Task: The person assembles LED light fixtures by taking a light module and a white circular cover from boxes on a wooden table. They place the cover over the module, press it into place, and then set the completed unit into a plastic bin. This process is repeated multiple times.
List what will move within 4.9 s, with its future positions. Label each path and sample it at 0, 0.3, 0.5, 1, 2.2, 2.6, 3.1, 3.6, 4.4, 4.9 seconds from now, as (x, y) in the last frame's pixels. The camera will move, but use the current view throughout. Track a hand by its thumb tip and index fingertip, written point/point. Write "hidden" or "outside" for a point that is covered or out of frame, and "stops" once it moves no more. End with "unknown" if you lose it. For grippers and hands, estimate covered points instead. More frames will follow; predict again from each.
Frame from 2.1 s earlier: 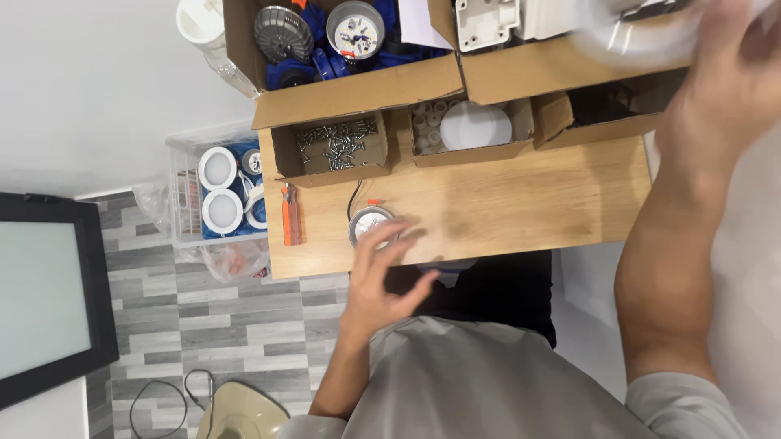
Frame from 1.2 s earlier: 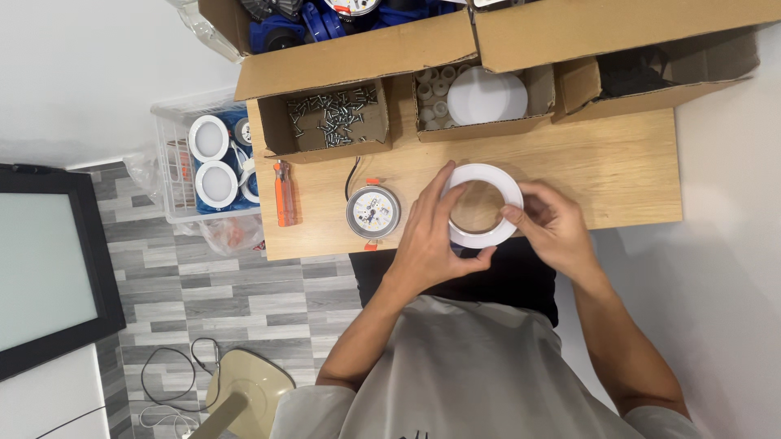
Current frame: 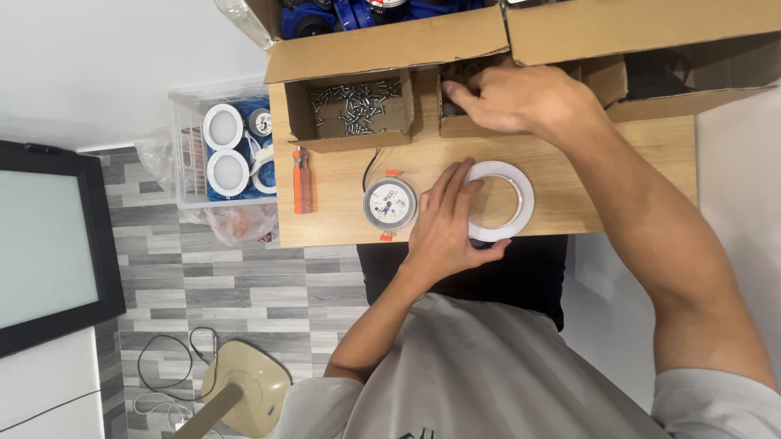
white diffuser disc: (500, 93) (497, 93) (495, 93) hidden (504, 193) (496, 202) stops
left hand: (506, 242)/(480, 184) (508, 242)/(482, 186) (509, 242)/(482, 187) (510, 241)/(482, 186) (513, 241)/(480, 180) (508, 230)/(487, 180) (499, 229)/(483, 179) (498, 230)/(481, 181) (500, 228)/(482, 207) (495, 231)/(483, 219)
right hand: (446, 83)/(474, 102) (471, 88)/(513, 70) (477, 118)/(515, 62) (536, 92)/(534, 90) (520, 186)/(529, 162) (510, 196)/(515, 174) (534, 176)/(534, 166) (535, 176)/(533, 166) (532, 180)/(531, 170) (500, 215)/(500, 207)

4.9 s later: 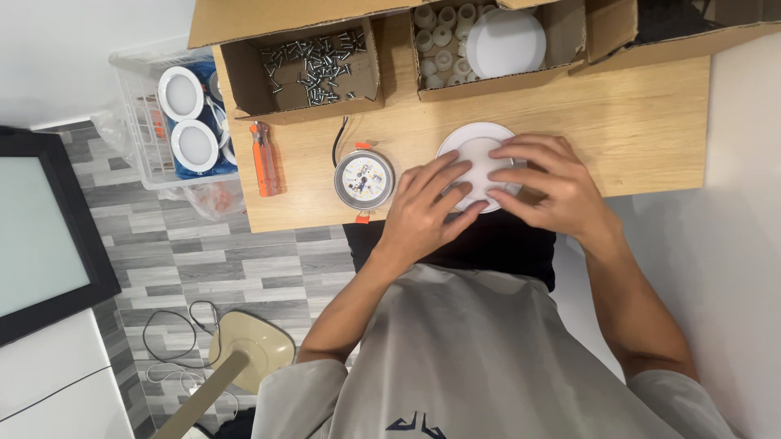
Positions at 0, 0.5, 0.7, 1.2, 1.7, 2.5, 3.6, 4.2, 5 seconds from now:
white plastic trim ring: (480, 167) (478, 168) (479, 167) (469, 164) stops
white diffuser disc: (481, 168) (479, 169) (480, 168) (471, 164) (465, 159) (466, 162) hidden hidden hidden
grey LED module with orange clips: (365, 179) (365, 179) (365, 179) (355, 184) (347, 184) (407, 218) (470, 158) stops
left hand: (485, 203)/(471, 190) (481, 199)/(472, 184) (480, 200)/(470, 185) (429, 214)/(418, 201) (371, 214)/(345, 199) (404, 245)/(384, 220) (462, 175)/(453, 130) (457, 173)/(453, 136) (455, 176)/(452, 143)
right hand: (489, 186)/(490, 177) (483, 194)/(476, 183) (482, 196)/(473, 184) (474, 195)/(466, 182) (469, 190)/(465, 179) (476, 212)/(478, 179) (489, 159)/(496, 123) (477, 176)/(485, 129) (477, 178)/(482, 134)

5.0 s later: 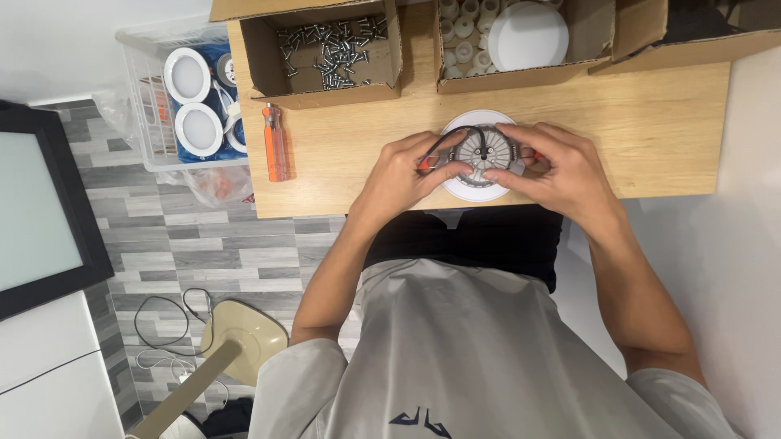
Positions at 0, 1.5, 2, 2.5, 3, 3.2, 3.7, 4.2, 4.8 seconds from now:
white plastic trim ring: (480, 156) (480, 156) (486, 156) (486, 152) (486, 154) (494, 152) (539, 203) (534, 205) (544, 204)
grey LED module with orange clips: (482, 155) (482, 156) (484, 156) (486, 154) (485, 155) (482, 158) (507, 206) (505, 208) (517, 212)
left hand: (468, 170)/(466, 136) (465, 169)/(461, 140) (483, 191)/(480, 138) (497, 179)/(502, 123) (500, 177)/(503, 131) (506, 181)/(506, 131) (539, 239)/(543, 180) (526, 239)/(530, 179) (540, 242)/(538, 184)
right hand: (489, 173)/(497, 129) (490, 176)/(499, 132) (487, 178)/(496, 131) (485, 181)/(506, 132) (485, 177)/(517, 130) (497, 185)/(532, 121) (499, 270)/(545, 142) (510, 271)/(542, 143) (539, 242)/(541, 136)

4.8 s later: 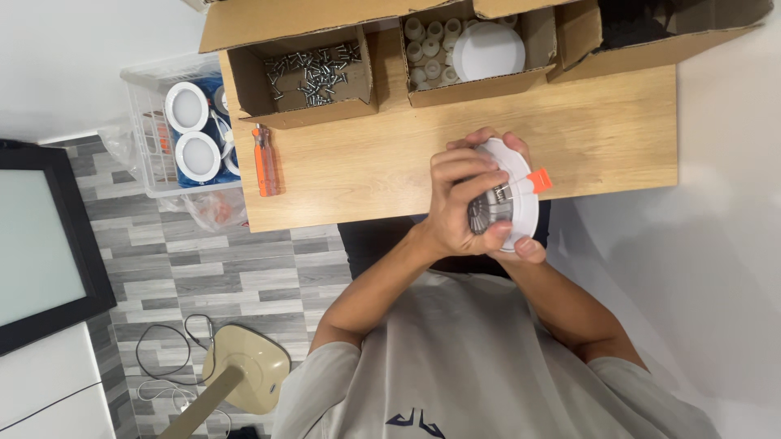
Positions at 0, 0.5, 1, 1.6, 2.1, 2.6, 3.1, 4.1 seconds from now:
white plastic trim ring: (515, 195) (520, 201) (496, 215) (471, 220) (460, 240) (451, 213) (201, 179) (186, 149)
white diffuser disc: hidden hidden hidden hidden hidden (453, 215) (199, 181) (185, 149)
grey LED module with orange clips: (491, 205) (495, 206) (479, 213) (473, 202) (463, 216) (450, 217) (222, 171) hidden
left hand: (511, 229)/(504, 174) (520, 256)/(490, 172) (489, 279)/(488, 182) (458, 220)/(464, 199) (440, 238)/(444, 231) (407, 216)/(418, 188) (173, 186)/(181, 162) (193, 158)/(192, 167)
right hand: (517, 234)/(510, 134) (521, 260)/(532, 147) (462, 261)/(512, 193) (497, 235)/(530, 140) (486, 238)/(495, 204) (496, 211)/(491, 174) (442, 189)/(451, 137) (447, 176)/(452, 147)

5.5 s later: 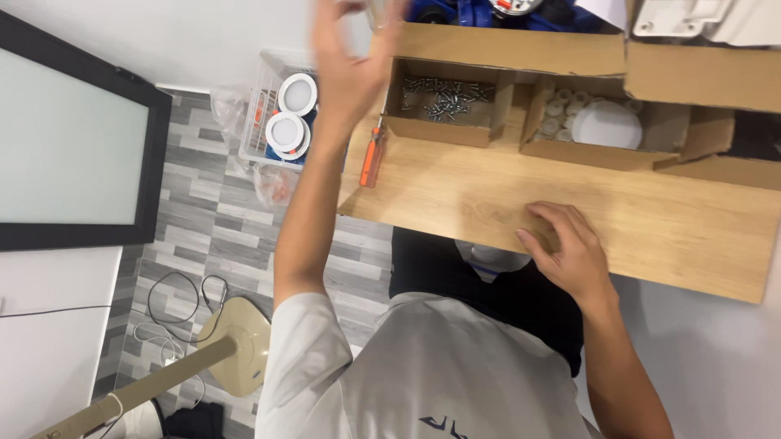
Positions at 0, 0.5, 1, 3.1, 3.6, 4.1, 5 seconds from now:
grey LED module with orange clips: (517, 5) hidden hidden (450, 201) stops
white plastic trim ring: hidden hidden hidden hidden (573, 232) (549, 228) (554, 226)

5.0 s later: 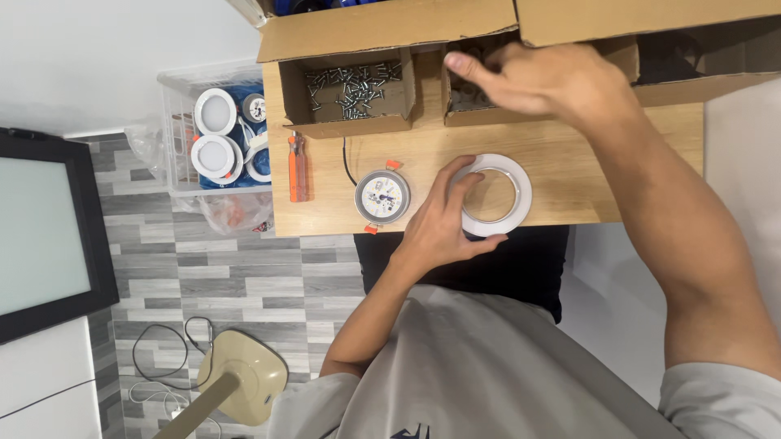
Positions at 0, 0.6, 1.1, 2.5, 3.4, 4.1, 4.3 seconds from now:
white diffuser disc: hidden hidden (509, 79) (490, 189) stops
left hand: (503, 237)/(480, 175) (505, 235)/(481, 176) (505, 234)/(481, 176) (505, 217)/(485, 163) (498, 218)/(482, 166) (498, 219)/(484, 200) (499, 219)/(483, 201)
right hand: (448, 55)/(503, 61) (550, 62)/(540, 48) (509, 62)/(525, 65) (510, 187)/(518, 165) (545, 161)/(540, 158) stops

